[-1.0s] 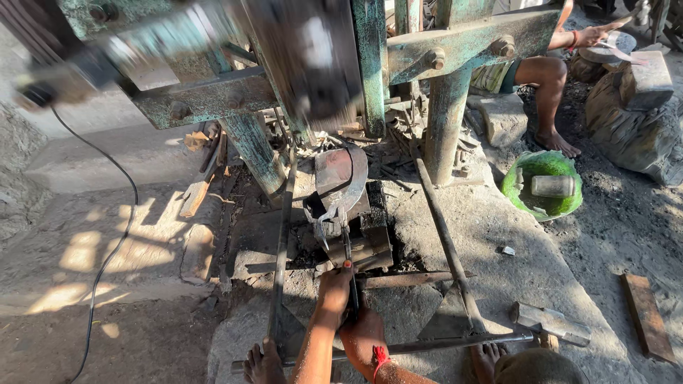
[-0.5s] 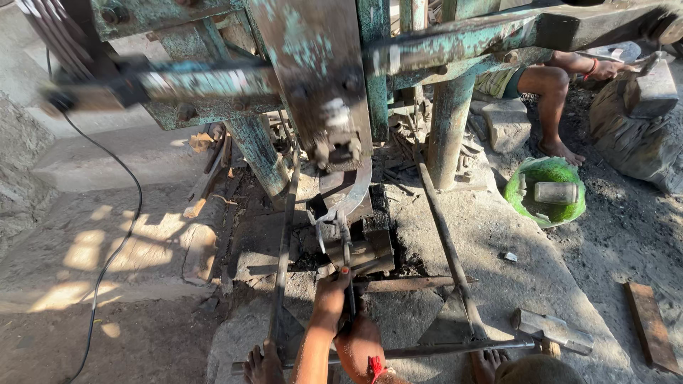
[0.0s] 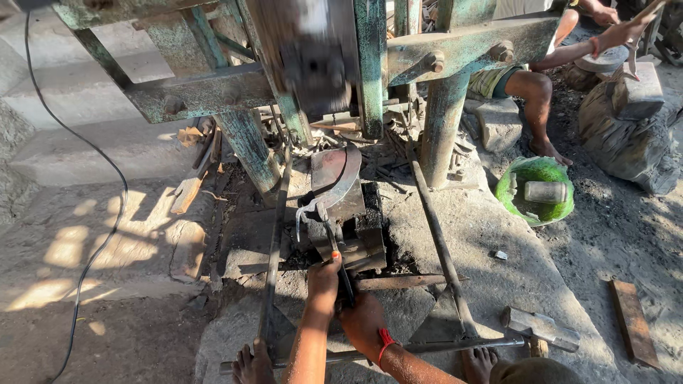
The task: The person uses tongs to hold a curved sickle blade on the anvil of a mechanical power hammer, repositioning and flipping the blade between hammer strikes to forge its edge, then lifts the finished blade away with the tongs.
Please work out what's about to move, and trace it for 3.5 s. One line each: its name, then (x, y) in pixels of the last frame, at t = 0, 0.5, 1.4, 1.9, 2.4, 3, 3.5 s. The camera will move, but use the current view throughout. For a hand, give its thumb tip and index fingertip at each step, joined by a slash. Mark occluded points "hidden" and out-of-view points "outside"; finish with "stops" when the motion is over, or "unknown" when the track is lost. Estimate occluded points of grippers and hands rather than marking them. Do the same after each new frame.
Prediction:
curved sickle blade: (344, 182) (342, 179) (428, 191) (492, 235) (486, 245) stops
long metal tongs: (336, 256) (341, 240) (466, 259) (515, 298) outside hidden hidden
left hand: (338, 255)/(344, 263) (346, 241)/(351, 246) (241, 336)/(233, 348) (241, 339)/(237, 341) (224, 360)/(218, 363) outside outside
right hand: (341, 309)/(345, 307) (356, 284)/(355, 284) (482, 286)/(492, 291) (525, 315)/(529, 322) outside outside (619, 365)/(633, 345)

